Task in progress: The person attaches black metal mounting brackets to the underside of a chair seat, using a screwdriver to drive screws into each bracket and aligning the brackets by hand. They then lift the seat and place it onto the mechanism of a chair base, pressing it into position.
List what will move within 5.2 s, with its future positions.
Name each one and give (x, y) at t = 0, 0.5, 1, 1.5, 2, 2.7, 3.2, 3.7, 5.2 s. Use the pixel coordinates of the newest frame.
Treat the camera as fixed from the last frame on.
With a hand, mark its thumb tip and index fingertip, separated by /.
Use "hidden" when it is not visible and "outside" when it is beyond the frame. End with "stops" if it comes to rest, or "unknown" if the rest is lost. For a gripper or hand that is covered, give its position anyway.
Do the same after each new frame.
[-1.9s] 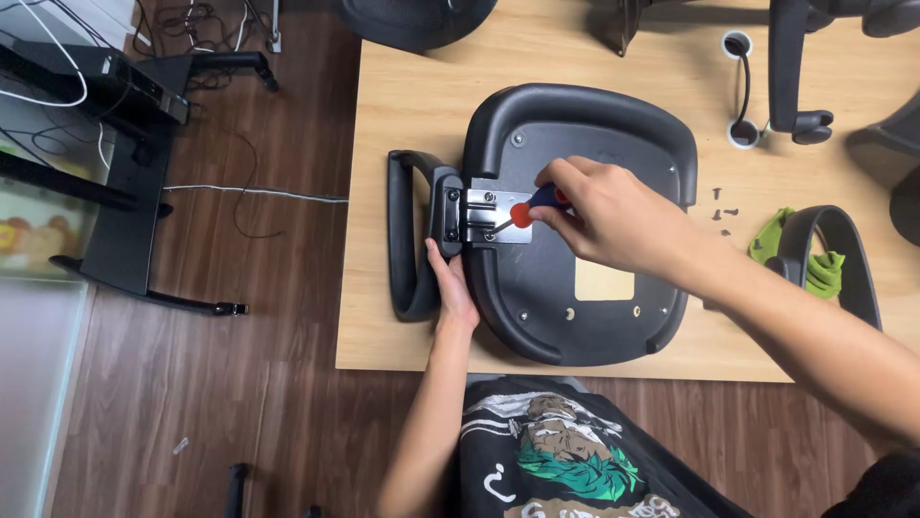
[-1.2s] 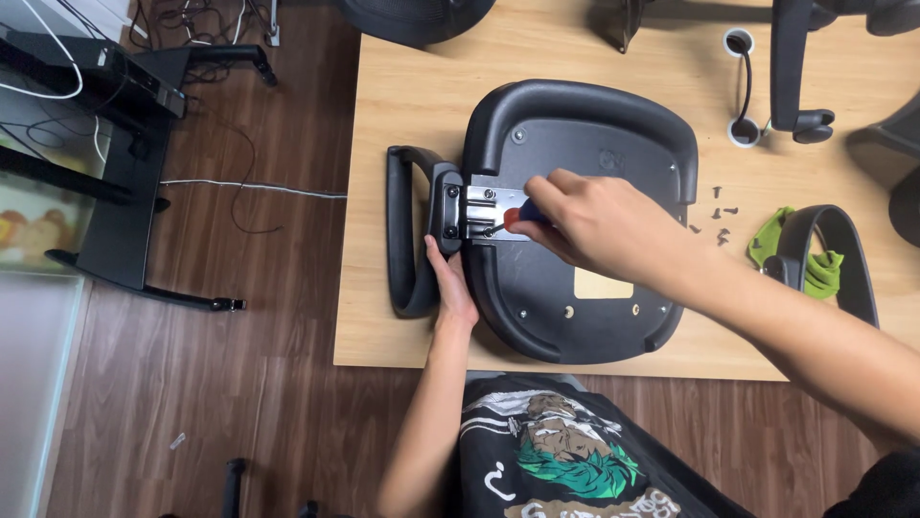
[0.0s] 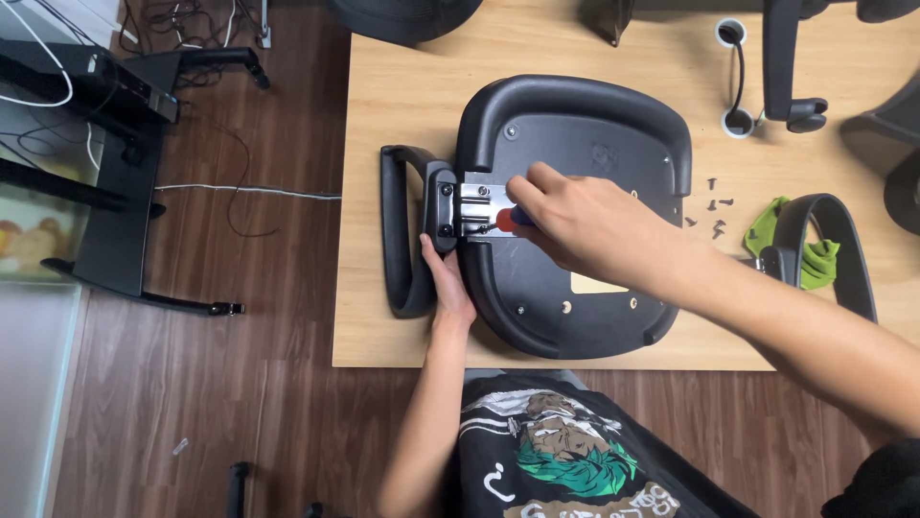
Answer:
orange and blue screwdriver: (509, 219) (555, 181) (563, 194) (559, 200) (548, 207) (548, 204) (544, 205) (550, 201) (530, 218)
right hand: (512, 230)/(529, 202) (567, 197)/(580, 159) (573, 208)/(593, 179) (563, 197)/(599, 181) (550, 200)/(583, 182) (572, 221)/(570, 186) (551, 225)/(559, 185) (542, 211)/(581, 191) (539, 231)/(558, 207)

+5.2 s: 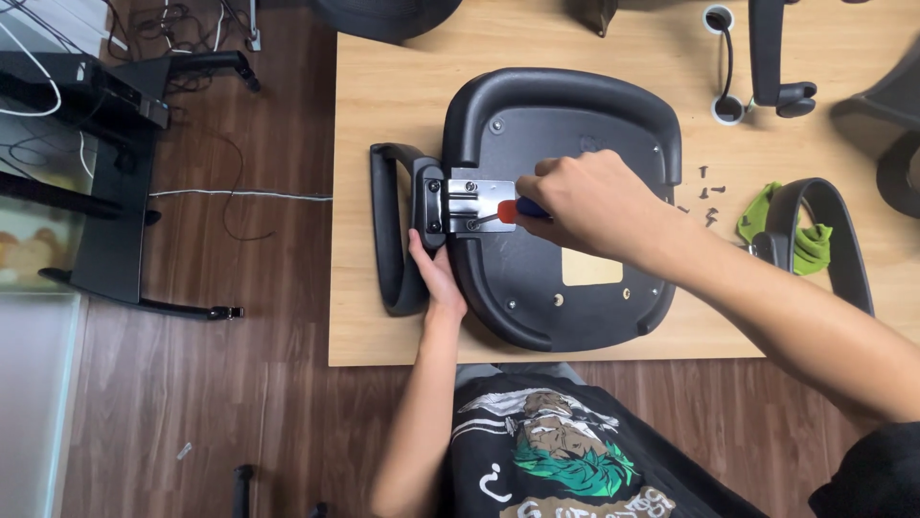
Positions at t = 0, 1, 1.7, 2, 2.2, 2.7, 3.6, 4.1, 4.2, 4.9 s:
orange and blue screwdriver: (512, 210) (483, 221) (510, 171) (508, 174) (509, 172) (494, 179) (506, 173) (507, 169) (510, 169) (535, 177)
right hand: (521, 223)/(539, 198) (500, 217)/(523, 213) (518, 186)/(538, 157) (517, 185)/(538, 163) (504, 180)/(543, 166) (495, 179)/(535, 162) (527, 173)/(541, 165) (505, 176)/(531, 154) (520, 183)/(523, 151) (529, 184)/(561, 166)

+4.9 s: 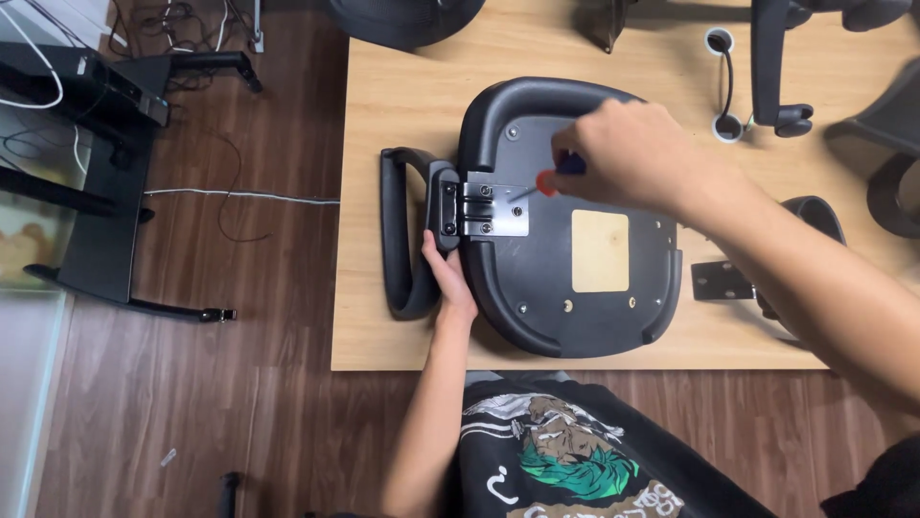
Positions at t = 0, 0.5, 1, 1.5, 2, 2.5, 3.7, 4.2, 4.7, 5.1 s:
orange and blue screwdriver: (549, 181) (556, 194) (559, 199) (558, 198) (557, 195) (558, 196) (557, 203) (549, 207) (559, 200) (634, 171)
left hand: (425, 236)/(474, 226) (423, 236)/(475, 225) (425, 237)/(473, 227) (425, 238)/(474, 225) (425, 239)/(476, 227) (423, 240)/(471, 226) (421, 241)/(465, 227) (420, 239)/(469, 224) (422, 239)/(472, 232) (461, 246)/(459, 274)
right hand: (544, 187)/(575, 171) (549, 201)/(584, 195) (553, 204)/(582, 197) (553, 200)/(584, 195) (555, 201)/(577, 188) (563, 206)/(572, 187) (558, 211)/(573, 196) (560, 222)/(567, 196) (570, 212)/(578, 196) (642, 184)/(649, 141)

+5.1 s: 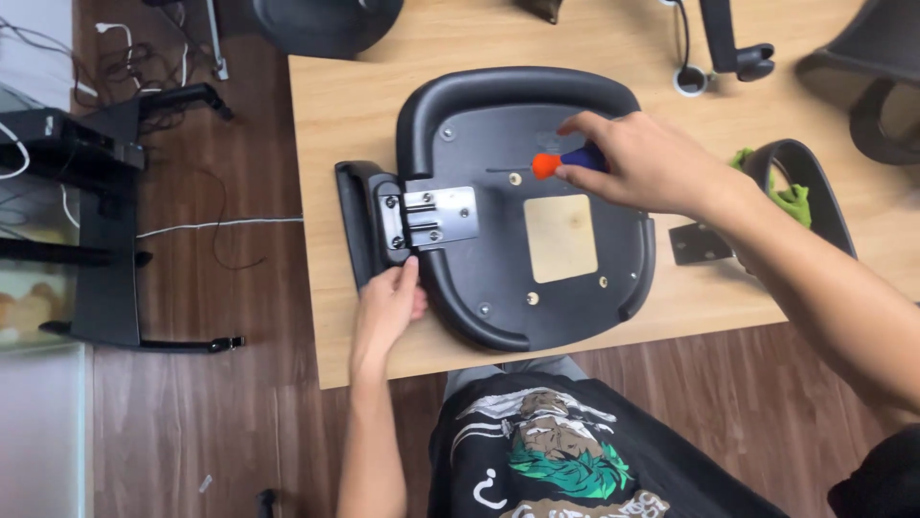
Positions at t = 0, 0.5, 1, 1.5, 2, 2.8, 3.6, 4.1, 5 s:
orange and blue screwdriver: (553, 164) (656, 164) (691, 243) (709, 232) stops
black chair seat: (526, 209) (526, 209) (526, 209) (526, 209) (526, 209) (526, 209) (526, 209) (526, 209) (489, 207)
black loop armrest with metal bracket: (379, 224) (398, 213) stops
black loop armrest with metal bracket: (783, 209) (783, 209) (783, 209) (783, 209) (792, 208) (806, 157) (748, 167) (739, 170) (692, 174)
small black screw: hidden hidden (668, 171) (668, 171) (693, 174) (733, 180) (613, 191) stops
left hand: (413, 258)/(422, 283) (631, 179)/(621, 170) (684, 213)/(683, 207) (675, 153)/(677, 150) (659, 179)/(661, 180) (775, 151)/(787, 143) (754, 119)/(763, 115) (620, 169)/(629, 153) (640, 131)/(636, 138)
right hand: (564, 176)/(568, 129) (651, 199)/(650, 165) (670, 258)/(683, 256) (701, 232)/(704, 231) (737, 219)/(784, 197) (833, 151)/(830, 160) (810, 144)/(780, 154) (812, 149)/(776, 156) (743, 149)/(713, 155)

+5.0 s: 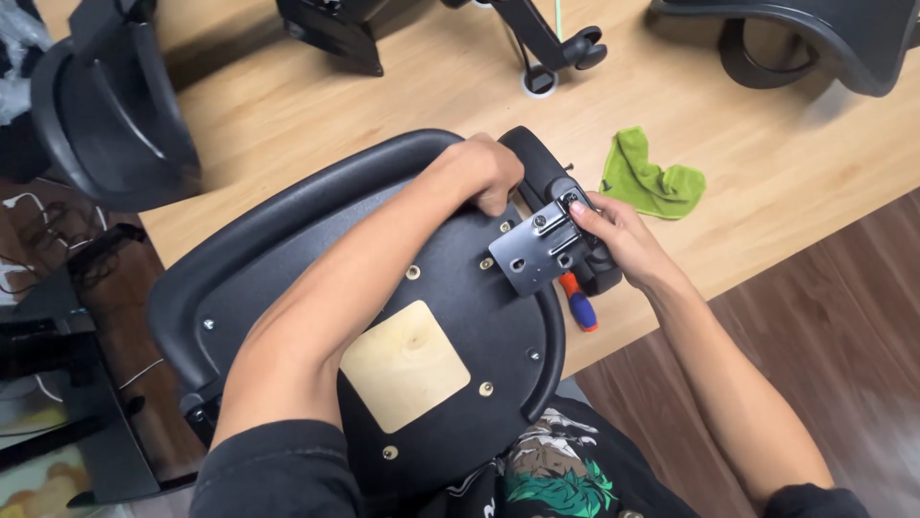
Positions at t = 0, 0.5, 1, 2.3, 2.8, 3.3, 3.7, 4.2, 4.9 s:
black chair seat: (367, 319) (329, 334) (312, 342) (304, 341) (290, 344) (291, 347) (293, 337) (339, 330) (331, 334)
black loop armrest with metal bracket: (561, 213) (503, 244) (491, 251) (466, 244) (455, 257) (455, 261) (475, 264) (509, 233) (501, 228)
small black screw: (539, 222) (539, 222) (539, 222) (448, 232) (409, 258) (361, 258) stops
left hand: (483, 200)/(487, 201) (443, 211)/(464, 205) (435, 216)/(441, 208) (431, 220)/(435, 205) (407, 284)/(433, 228) (401, 281)/(439, 244) (400, 275)/(437, 241) (447, 264)/(465, 209) (433, 261)/(459, 207)
right hand: (576, 206)/(557, 208) (508, 226)/(494, 222) (479, 245)/(493, 214) (440, 245)/(447, 234) (434, 256)/(438, 239) (442, 280)/(454, 250) (455, 377)/(472, 343) (521, 348)/(513, 315) (509, 349)/(513, 295)

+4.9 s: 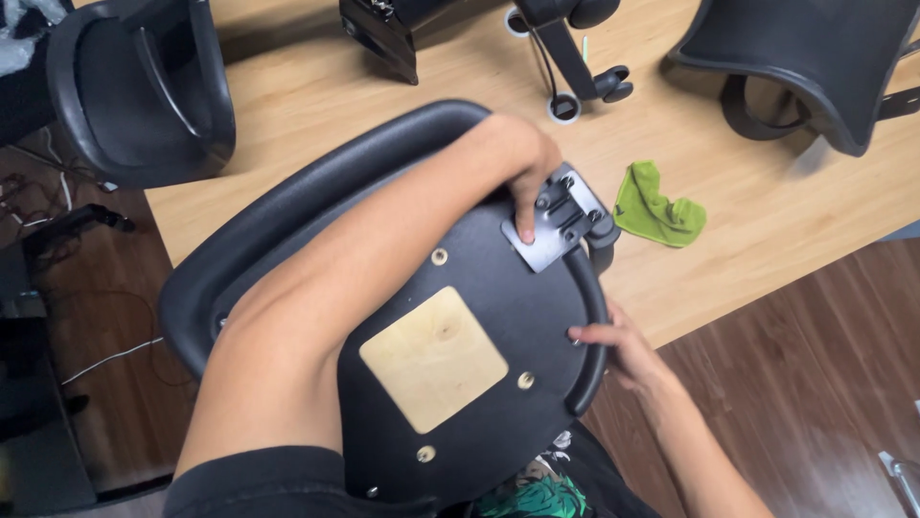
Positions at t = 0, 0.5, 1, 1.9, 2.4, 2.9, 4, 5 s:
black chair seat: (395, 309) (444, 325) (430, 316) (414, 311) (414, 311) (410, 312) (417, 315) (407, 315)
black loop armrest with metal bracket: (575, 216) (557, 191) (527, 172) (504, 155) (501, 158) (498, 162) (512, 175) (503, 173)
small black screw: (543, 201) (543, 201) (543, 201) (468, 169) (471, 171) (479, 169) (490, 173) (490, 173)
left hand: (513, 241)/(530, 196) (505, 228)/(498, 175) (490, 217)/(465, 157) (487, 217)/(462, 157) (483, 216)/(464, 158) (484, 219)/(458, 162) (480, 226)/(453, 165) (466, 224)/(434, 162)
right hand: (573, 334)/(567, 286) (598, 287)/(579, 244) (568, 234)/(574, 206) (492, 175)/(496, 162) (492, 173)/(495, 159) (495, 171)/(494, 160) (540, 182)/(557, 148) (603, 217)/(607, 215)

